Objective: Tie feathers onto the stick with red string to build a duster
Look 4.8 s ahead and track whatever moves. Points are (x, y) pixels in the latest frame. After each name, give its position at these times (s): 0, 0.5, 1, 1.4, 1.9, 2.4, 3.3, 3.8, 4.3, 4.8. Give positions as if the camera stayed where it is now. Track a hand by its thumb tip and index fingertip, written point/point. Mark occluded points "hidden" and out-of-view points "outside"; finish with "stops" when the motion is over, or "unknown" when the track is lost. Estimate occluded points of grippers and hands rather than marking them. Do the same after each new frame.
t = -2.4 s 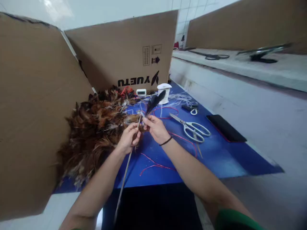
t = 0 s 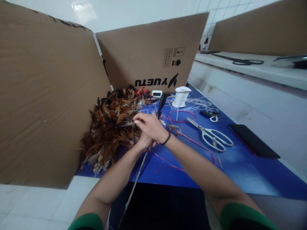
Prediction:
long black feather: (162, 104) (154, 104) (156, 104) (156, 101) (152, 103) (161, 104) (171, 106) (169, 106) hidden hidden
bunch of black feathers: hidden hidden (120, 99) (133, 97) (170, 107) (169, 114) (176, 116) (171, 115) (171, 113) (168, 114)
left hand: (156, 128)/(156, 137) (152, 126)/(154, 130) (154, 126)/(155, 129) (156, 126)/(155, 132) (154, 124)/(154, 130) (159, 127)/(158, 132) (161, 128)/(161, 133) (161, 128)/(159, 135) (161, 131)/(161, 136) (162, 133)/(160, 137)
right hand: (136, 121)/(133, 122) (108, 121)/(105, 123) (119, 104)/(120, 106) (133, 98)/(133, 97) (168, 104)/(171, 108) (167, 116)/(168, 116) (161, 120)/(163, 123) (159, 124)/(162, 123) stops

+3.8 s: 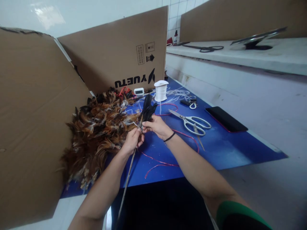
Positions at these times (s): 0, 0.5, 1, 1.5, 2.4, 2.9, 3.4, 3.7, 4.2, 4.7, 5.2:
bunch of black feathers: (151, 112) (150, 110) (148, 112) (148, 114) (141, 107) (142, 111) (143, 114) (142, 110) (141, 114) (140, 117) (138, 113)
small dark feather tuft: hidden hidden hidden hidden hidden hidden (101, 122) (101, 110) (114, 109) (124, 104) (154, 107)
right hand: (141, 124)/(144, 122) (141, 122)/(146, 120) (140, 124)/(144, 122) (140, 123)/(144, 123) (134, 118)/(132, 117) (98, 131)/(93, 132) (102, 125)/(102, 124) (103, 112)/(105, 115) (119, 112)/(116, 108) (130, 101)/(128, 100) (158, 104)/(155, 102)

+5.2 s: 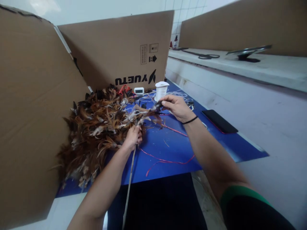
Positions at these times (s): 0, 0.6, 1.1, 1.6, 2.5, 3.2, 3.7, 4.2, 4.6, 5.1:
thin wooden stick: (131, 172) (130, 170) (128, 169) (125, 168) (126, 165) (127, 166) (130, 166) (133, 164) stops
bunch of black feathers: (141, 111) (139, 106) (140, 111) (131, 100) (131, 102) (138, 104) (147, 109) (144, 107) (141, 104) (143, 107)
small dark feather tuft: (158, 106) (149, 122) (160, 122) stops
reddish-brown feather: hidden hidden hidden (143, 116) (150, 115) (151, 112) (153, 114) (157, 108) (154, 105) (157, 108)
left hand: (141, 123)/(140, 129) (141, 122)/(140, 128) (143, 124)/(141, 129) (133, 120)/(134, 123) (133, 120)/(135, 122) (138, 123)/(135, 129) (145, 127)/(150, 129) (143, 125)/(144, 131) (142, 124)/(143, 130) (143, 125)/(148, 128)
right hand: (162, 103)/(159, 102) (153, 125)/(148, 124) (140, 99)/(135, 97) (149, 117)/(145, 117) (157, 114)/(152, 115) (156, 112)/(156, 116) (156, 114)/(157, 119) (158, 100)/(157, 98) (146, 115)/(150, 120) (148, 117)/(149, 122)

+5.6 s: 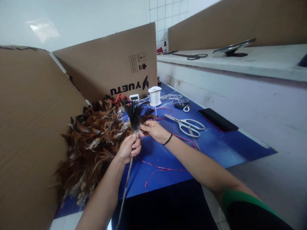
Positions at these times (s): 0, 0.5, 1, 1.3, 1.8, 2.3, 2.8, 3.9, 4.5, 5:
bunch of black feathers: (134, 115) (134, 116) (134, 115) (132, 114) (129, 114) (130, 113) (137, 117) (142, 117) (154, 121) (144, 116)
small dark feather tuft: (155, 128) (155, 128) (155, 128) (155, 128) (152, 127) (155, 115) (146, 120) hidden hidden hidden
left hand: (136, 134)/(143, 135) (136, 133)/(136, 143) (137, 134)/(139, 139) (136, 133)/(137, 138) (133, 131)/(134, 136) (134, 132)/(135, 136) (137, 133)/(140, 139) (141, 136)/(141, 143) (148, 142)/(147, 149) (142, 140)/(145, 148)
right hand: (139, 126)/(142, 131) (140, 126)/(143, 130) (139, 129)/(140, 131) (151, 118)/(151, 119) (157, 130)/(160, 131) (150, 121)/(152, 121) (141, 126)/(144, 127) (142, 128)/(141, 128) (158, 112)/(159, 106) (144, 125)/(146, 123)

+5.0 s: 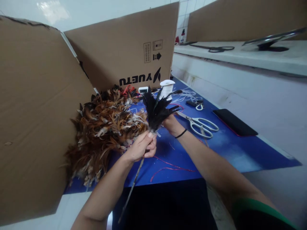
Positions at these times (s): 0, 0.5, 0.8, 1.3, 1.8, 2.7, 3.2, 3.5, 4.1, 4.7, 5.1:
thin wooden stick: (138, 172) (135, 174) (133, 169) (132, 169) (133, 166) (132, 165) (133, 169) (134, 169) (132, 170) stops
bunch of black feathers: (157, 109) (150, 106) (148, 104) (148, 106) (131, 101) (122, 99) (136, 104) (140, 105) (144, 108) (153, 112) (153, 113)
brown feather with pale base: hidden hidden hidden hidden (147, 101) (146, 100) (163, 126) (158, 130) (159, 122) (156, 128) (155, 129)
left hand: (153, 133)/(154, 141) (148, 130)/(150, 137) (145, 128)/(148, 135) (146, 128)/(148, 135) (135, 121)/(137, 126) (129, 117)/(130, 122) (140, 121)/(139, 126) (142, 123)/(142, 127) (145, 126)/(145, 130) (150, 130)/(149, 135) (151, 131)/(151, 136)
right hand: (154, 119)/(155, 116) (128, 115)/(123, 115) (123, 114)/(118, 115) unknown

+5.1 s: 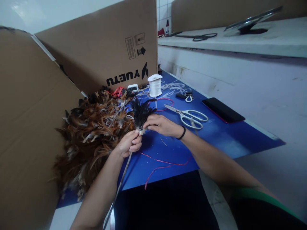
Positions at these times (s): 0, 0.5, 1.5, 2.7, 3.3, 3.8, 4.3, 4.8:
thin wooden stick: (123, 176) (124, 176) (125, 177) (132, 172) (131, 174) (132, 174) (131, 175) (134, 173)
brown feather with pale base: (144, 128) (145, 129) (146, 130) (147, 120) hidden hidden hidden hidden
left hand: (140, 131)/(140, 135) (141, 131)/(141, 137) (142, 131)/(145, 138) (140, 129)/(142, 135) (142, 131)/(142, 138) (145, 132)/(145, 139) (143, 131)/(148, 136) (144, 132)/(143, 139)
right hand: (147, 127)/(144, 130) (148, 128)/(145, 130) (147, 129)/(144, 130) (140, 126)/(145, 127) (139, 129)/(143, 130) stops

